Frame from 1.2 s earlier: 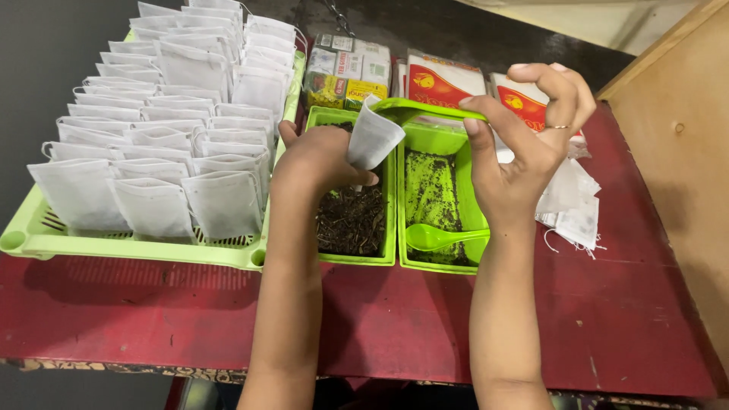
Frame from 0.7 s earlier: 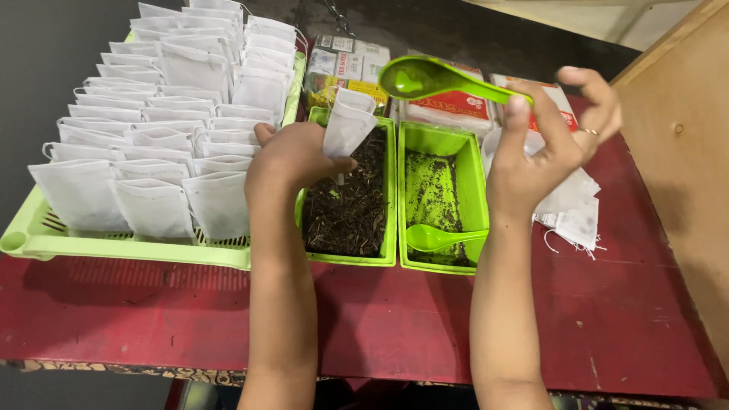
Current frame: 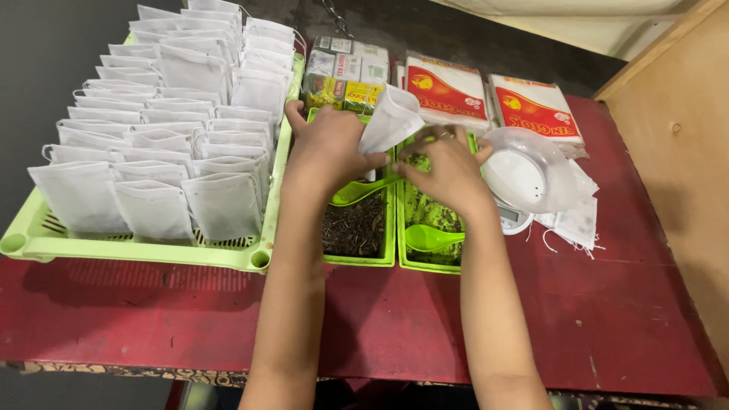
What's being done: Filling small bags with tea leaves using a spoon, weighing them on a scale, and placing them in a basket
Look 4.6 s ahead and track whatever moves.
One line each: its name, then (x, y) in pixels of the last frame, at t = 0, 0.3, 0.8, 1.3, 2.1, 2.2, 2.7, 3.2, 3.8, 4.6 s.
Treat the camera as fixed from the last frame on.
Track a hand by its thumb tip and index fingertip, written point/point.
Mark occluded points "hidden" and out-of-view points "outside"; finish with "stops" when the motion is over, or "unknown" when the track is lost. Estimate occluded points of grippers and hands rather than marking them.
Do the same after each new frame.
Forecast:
white drawstring tea bag: (388, 123) (412, 119) (436, 123) (440, 115) (453, 110) (449, 110) (462, 116) (525, 119) (557, 140) (539, 144)
left hand: (381, 160)/(353, 152) (403, 155)/(383, 150) (425, 174)/(403, 143) (435, 165)/(421, 138) (433, 137)/(420, 125) (424, 130)/(414, 127) (440, 130)/(426, 130) (490, 119)/(480, 121) (532, 134)/(530, 132) (508, 127)/(513, 127)
right hand: (396, 167)/(403, 158) (411, 145)/(422, 129) (457, 132)/(456, 128) (441, 146)/(432, 139) (437, 156)/(438, 157) (437, 144)/(444, 147) (472, 140)/(477, 133) (534, 139)/(545, 136) (571, 157)/(575, 154) (570, 159)/(567, 156)

